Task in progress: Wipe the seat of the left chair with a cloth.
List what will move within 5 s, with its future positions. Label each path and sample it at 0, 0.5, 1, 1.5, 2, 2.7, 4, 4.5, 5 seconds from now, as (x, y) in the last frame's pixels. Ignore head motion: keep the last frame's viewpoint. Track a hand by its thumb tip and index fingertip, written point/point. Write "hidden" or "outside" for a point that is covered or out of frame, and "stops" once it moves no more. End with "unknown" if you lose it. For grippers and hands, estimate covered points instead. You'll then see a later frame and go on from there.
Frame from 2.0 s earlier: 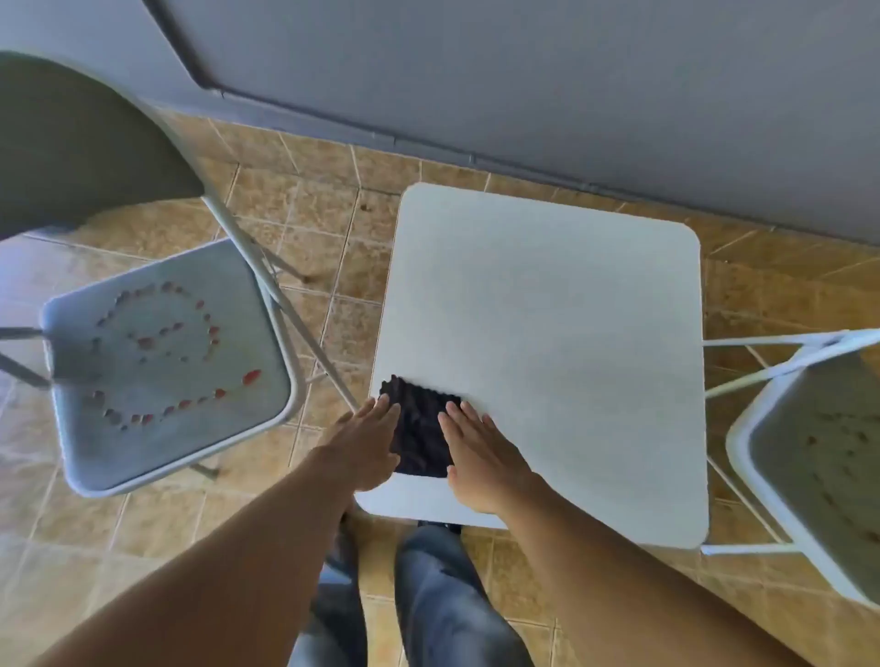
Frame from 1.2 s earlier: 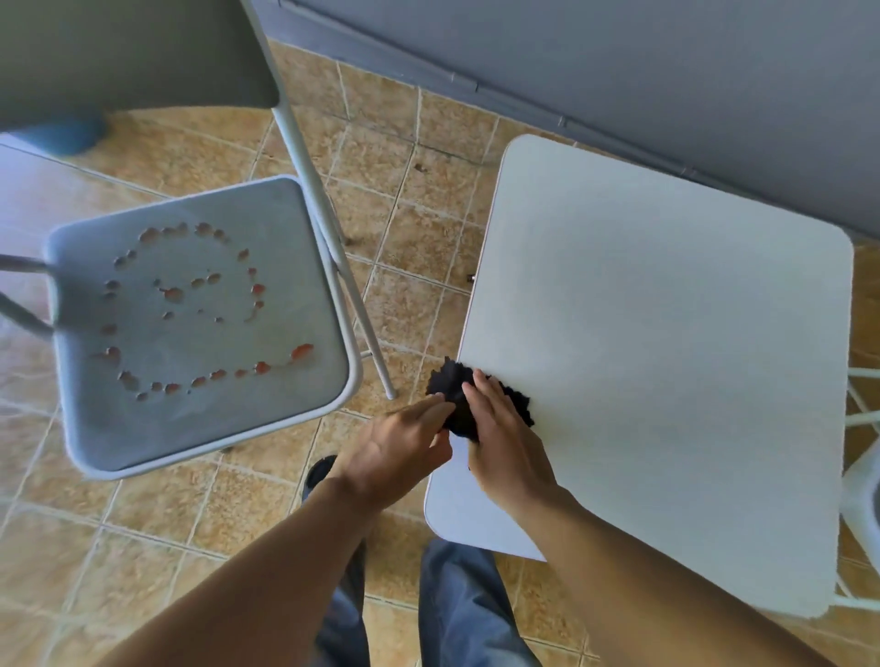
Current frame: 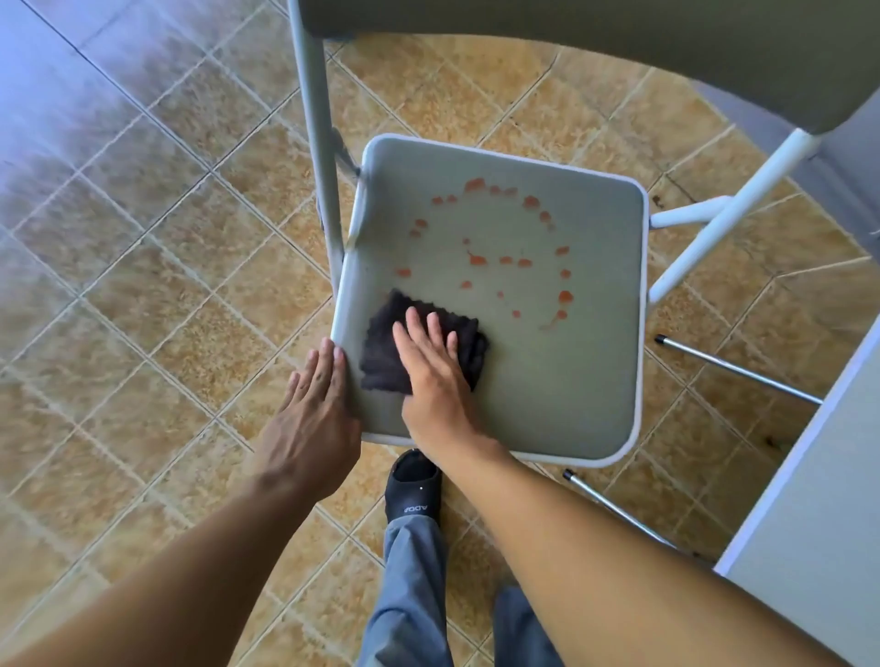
black cloth: (421, 347) (558, 343) (492, 390) (415, 358) (386, 382) (383, 226) (472, 313) (463, 337) (556, 179)
left hand: (351, 402)/(332, 340) (328, 411)/(335, 339) (327, 406)/(336, 333) (318, 395)/(342, 332) (301, 340)/(342, 265) (297, 319)/(343, 263) (363, 311)/(387, 250) stops
right hand: (427, 383)/(406, 324) (564, 391)/(561, 329) (526, 394)/(492, 383) (419, 390)/(405, 343) (405, 406)/(361, 382) (419, 244)/(390, 221) (501, 301)/(479, 300) (491, 348)/(454, 337) (590, 204)/(565, 165)

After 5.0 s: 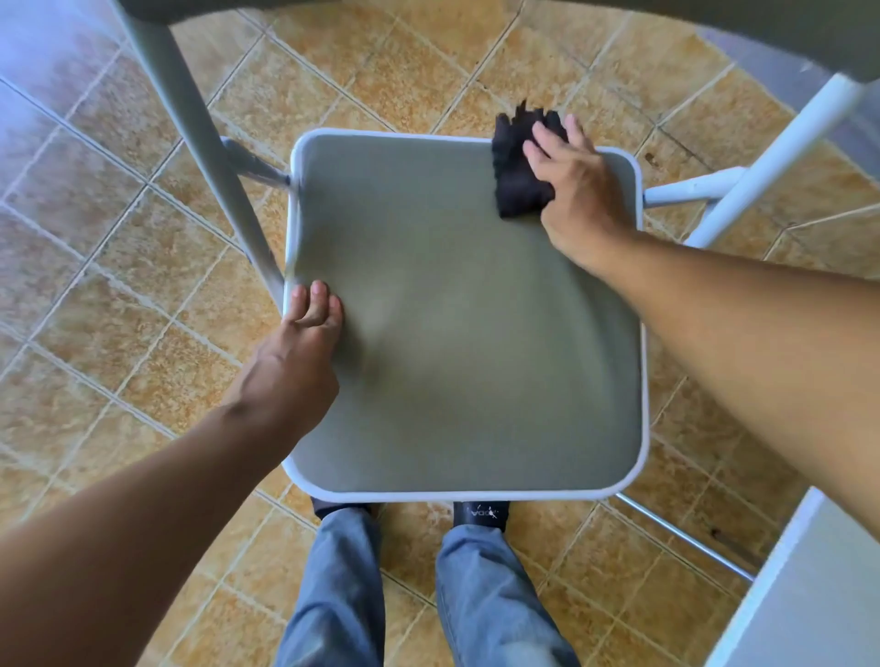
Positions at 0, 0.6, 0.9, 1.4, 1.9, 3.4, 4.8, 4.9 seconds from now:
black cloth: (528, 162) (517, 404) (573, 173) (547, 411) (583, 283) (379, 148) (409, 520) (474, 583)
left hand: (310, 357)/(333, 281) (435, 378)/(453, 300) (425, 377)/(453, 301) (422, 380)/(452, 306) (426, 374)/(452, 306) (267, 409)/(283, 324) (324, 527)/(360, 410) (400, 575)/(444, 443)
right hand: (571, 190)/(537, 143) (562, 404)/(522, 384) (618, 187)/(591, 134) (597, 408)/(551, 390) (610, 336)/(582, 276) (403, 168)/(385, 133) (474, 546)/(410, 468) (536, 588)/(480, 501)

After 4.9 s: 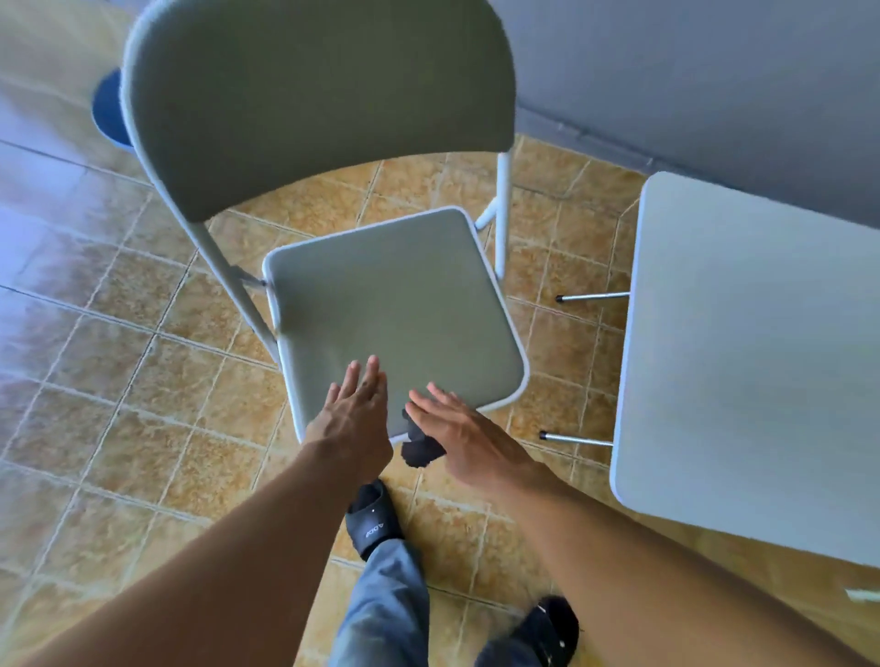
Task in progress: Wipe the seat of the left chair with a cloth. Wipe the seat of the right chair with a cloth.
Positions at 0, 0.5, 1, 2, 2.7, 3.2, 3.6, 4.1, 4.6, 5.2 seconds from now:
black cloth: (424, 436) outside outside outside outside outside outside outside outside outside
left hand: (376, 428)/(379, 361) (865, 516)/(878, 424) outside outside outside outside outside outside outside outside
right hand: (457, 428)/(412, 392) outside outside outside outside outside outside outside outside outside

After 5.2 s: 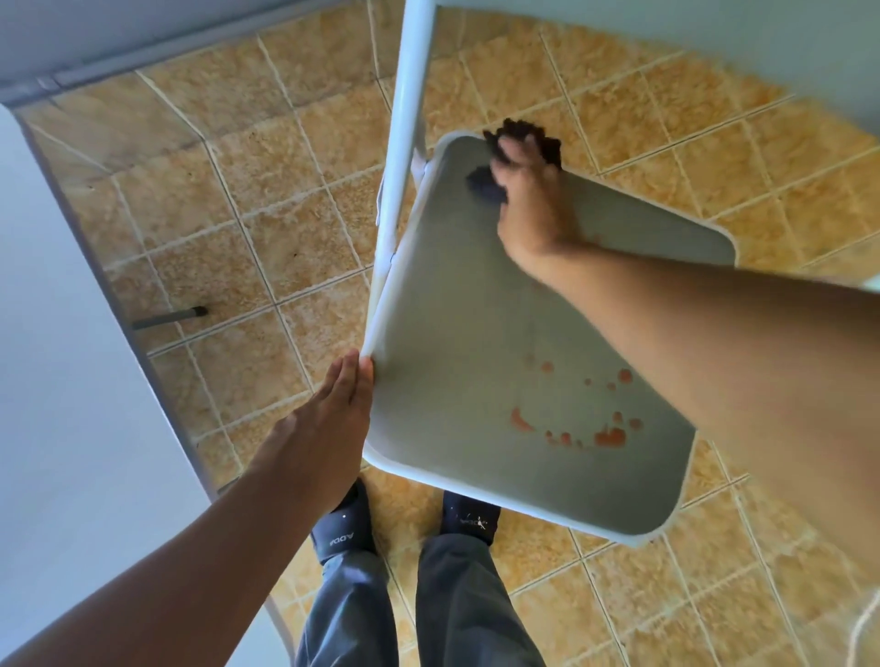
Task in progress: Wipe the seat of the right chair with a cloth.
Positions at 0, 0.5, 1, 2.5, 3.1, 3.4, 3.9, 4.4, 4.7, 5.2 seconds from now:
black cloth: (513, 161) (410, 403) (416, 413) (560, 183) (576, 318) (611, 214) (597, 453) (623, 321) (613, 494) (703, 247)
left hand: (315, 438)/(353, 371) (303, 469)/(356, 381) (317, 457)/(348, 373) (411, 391)/(445, 322) (421, 383)/(443, 322) (434, 406)/(442, 345) (496, 400)/(519, 341) (503, 401)/(517, 342) (537, 400)/(528, 336) (532, 397)/(522, 336)
right hand: (504, 193)/(495, 166) (439, 429)/(405, 410) (438, 444)/(401, 415) (560, 220)/(546, 195) (592, 335)/(568, 326) (605, 245)/(597, 211) (621, 477)/(587, 461) (629, 360)/(605, 322) (656, 518)/(605, 498) (699, 281)/(698, 228)

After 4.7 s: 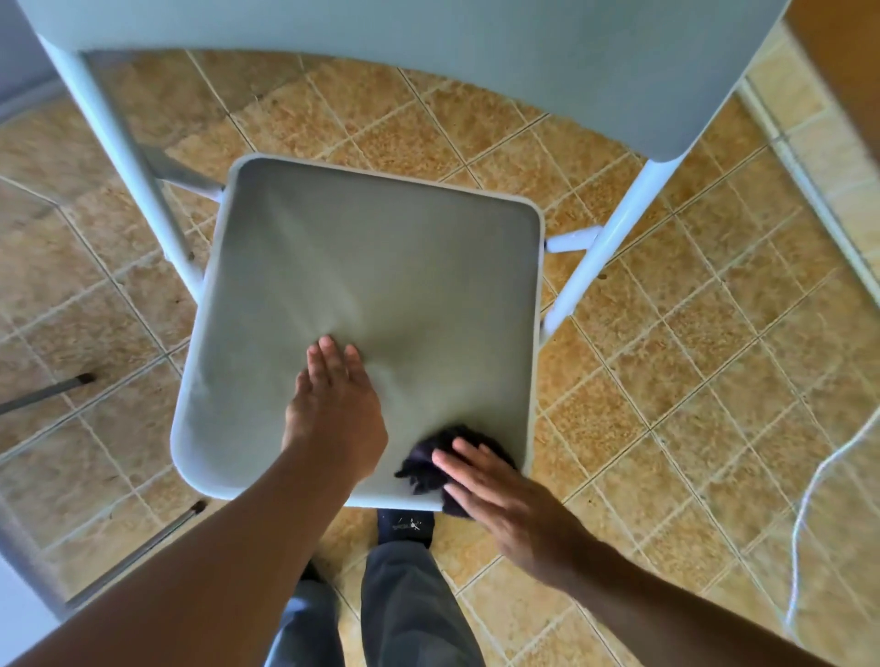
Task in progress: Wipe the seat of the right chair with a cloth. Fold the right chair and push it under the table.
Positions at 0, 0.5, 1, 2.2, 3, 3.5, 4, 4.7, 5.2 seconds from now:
black cloth: (451, 468) (498, 220) (467, 326) (309, 323) (290, 357) (450, 278) (114, 500) outside outside
left hand: (357, 395)/(342, 336) (357, 394)/(341, 338) (368, 403)/(344, 341) (188, 484)/(187, 395) (186, 499)/(180, 402) (176, 505)/(182, 399) (8, 553)/outside outside outside
right hand: (484, 482)/(451, 473) (504, 252)/(491, 203) (490, 338)/(463, 328) (263, 382)/(264, 330) (261, 414)/(233, 359) (410, 329)/(430, 268) outside outside outside

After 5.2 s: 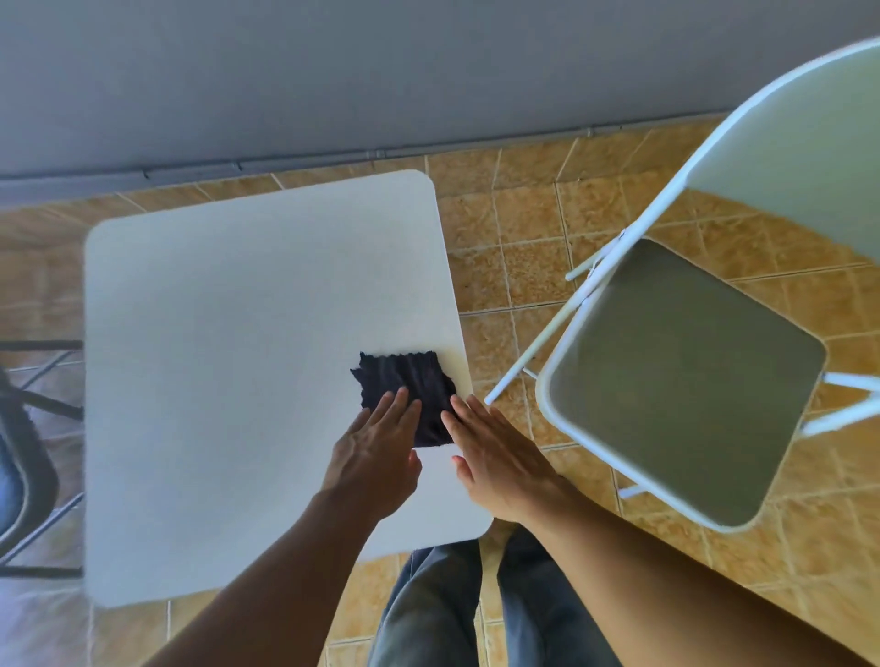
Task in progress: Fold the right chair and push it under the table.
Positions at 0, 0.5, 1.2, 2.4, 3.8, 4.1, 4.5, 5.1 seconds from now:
white folding chair with grey seat: (694, 364) (694, 364) (694, 364) (671, 343) (595, 362) (575, 373) (552, 372) (521, 353)
left hand: (420, 443)/(418, 386) (665, 446)/(670, 346) outside outside outside outside outside outside/(820, 321)
right hand: (452, 451)/(444, 400) (714, 467)/(712, 382) outside outside outside outside outside (864, 245)/(803, 236)

